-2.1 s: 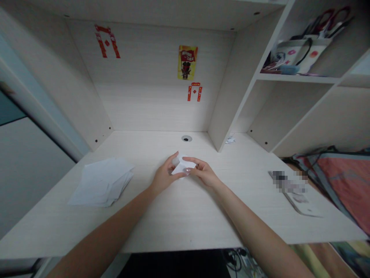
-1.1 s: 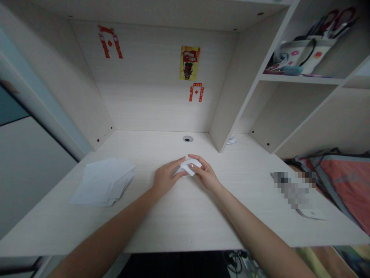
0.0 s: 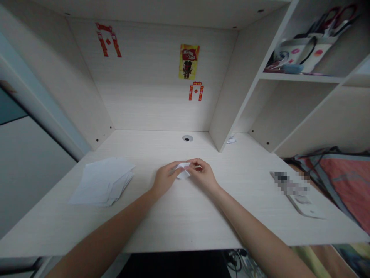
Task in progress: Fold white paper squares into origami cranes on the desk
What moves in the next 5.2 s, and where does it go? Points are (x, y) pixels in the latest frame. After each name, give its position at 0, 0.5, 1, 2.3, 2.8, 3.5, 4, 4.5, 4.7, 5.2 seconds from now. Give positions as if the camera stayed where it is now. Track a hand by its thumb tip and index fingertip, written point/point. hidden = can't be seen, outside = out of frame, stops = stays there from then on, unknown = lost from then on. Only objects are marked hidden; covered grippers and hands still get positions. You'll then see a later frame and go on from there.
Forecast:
left hand: (183, 169)/(186, 164) (181, 165)/(184, 164) (181, 165)/(183, 162) (188, 176)/(188, 174) (189, 174)/(189, 172) (189, 172)/(190, 171) (190, 174)/(190, 174) (191, 174)/(191, 174) (190, 174)/(191, 176) (191, 179)/(190, 182)
right hand: (186, 168)/(186, 163) (184, 170)/(184, 168) (185, 169)/(186, 166) (187, 167)/(188, 160) (188, 166)/(186, 166) (187, 167)/(186, 168) (187, 167)/(187, 171) (191, 162)/(191, 172) stops

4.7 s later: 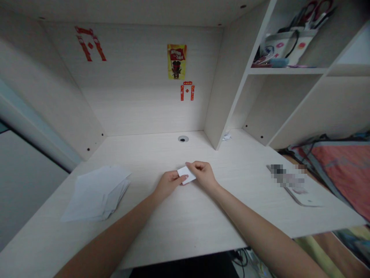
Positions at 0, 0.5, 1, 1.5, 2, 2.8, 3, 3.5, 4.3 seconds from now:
folded white paper square: (187, 175) (187, 173) (187, 171) (181, 164) (181, 165) (181, 165) (185, 170) (189, 169) (192, 172)
right hand: (188, 164)/(189, 173) (188, 164)/(189, 171) (190, 162)/(191, 170) (185, 167)/(185, 174) (183, 171)/(183, 175) (189, 163)/(189, 173) (189, 163)/(186, 164) (186, 170)/(185, 163) (185, 174)/(184, 173)

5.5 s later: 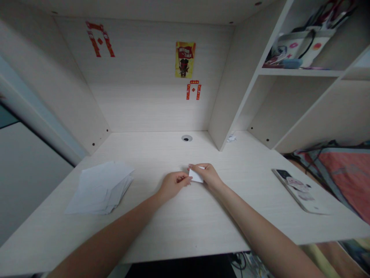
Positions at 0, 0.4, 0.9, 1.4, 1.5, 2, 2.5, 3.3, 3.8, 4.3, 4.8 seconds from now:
folded white paper square: (196, 175) (193, 174) (186, 173) (185, 169) (185, 167) (182, 165) (182, 166) (188, 165) stops
left hand: (192, 178)/(191, 185) (186, 171)/(187, 175) (181, 166)/(182, 172) (186, 170)/(187, 169) (187, 170)/(187, 169) (179, 164)/(181, 166) (180, 165)/(181, 164) (185, 169)/(180, 156) (182, 167)/(181, 161) (183, 169)/(183, 162) (183, 168)/(178, 162)
right hand: (190, 166)/(188, 170) (193, 163)/(191, 167) (191, 164)/(191, 169) (191, 164)/(190, 165) (192, 163)/(192, 164) (184, 175)/(181, 169) (184, 177)/(183, 166) (191, 165)/(190, 169) stops

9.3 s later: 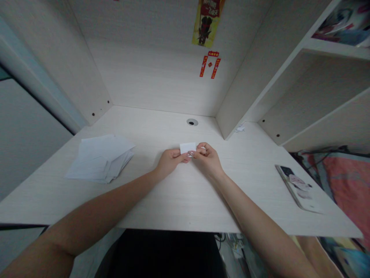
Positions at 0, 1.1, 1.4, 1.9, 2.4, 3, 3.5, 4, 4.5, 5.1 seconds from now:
folded white paper square: (188, 149) (189, 149) (189, 148) (189, 149) (189, 158) (185, 149) (186, 150) stops
left hand: (190, 155)/(190, 154) (189, 154)/(191, 155) (189, 155)/(191, 155) (190, 155)/(191, 155) (190, 154)/(191, 158) (183, 148)/(183, 148) (184, 149)/(183, 150) (187, 149)/(187, 149) (187, 152)/(184, 144) (187, 154)/(184, 154)
right hand: (192, 152)/(198, 149) (194, 149)/(198, 147) (192, 153)/(197, 147) (194, 150)/(198, 146) (194, 153)/(194, 145) (186, 160)/(187, 150) (186, 159)/(184, 153) (189, 153)/(187, 154) stops

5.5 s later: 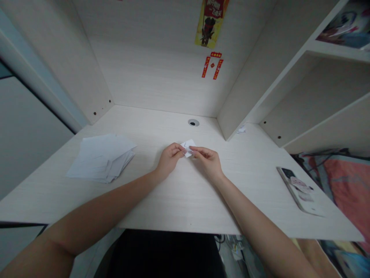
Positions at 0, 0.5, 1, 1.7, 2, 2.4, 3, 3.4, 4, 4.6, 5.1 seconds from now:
right hand: (193, 152)/(191, 148) (192, 152)/(191, 148) (194, 151)/(193, 148) (193, 151)/(193, 147) (194, 151)/(194, 147) (192, 153)/(192, 148) (194, 153)/(195, 147) (194, 152)/(194, 147) (195, 151)/(196, 148) (195, 151)/(196, 148) (200, 148)/(196, 145)

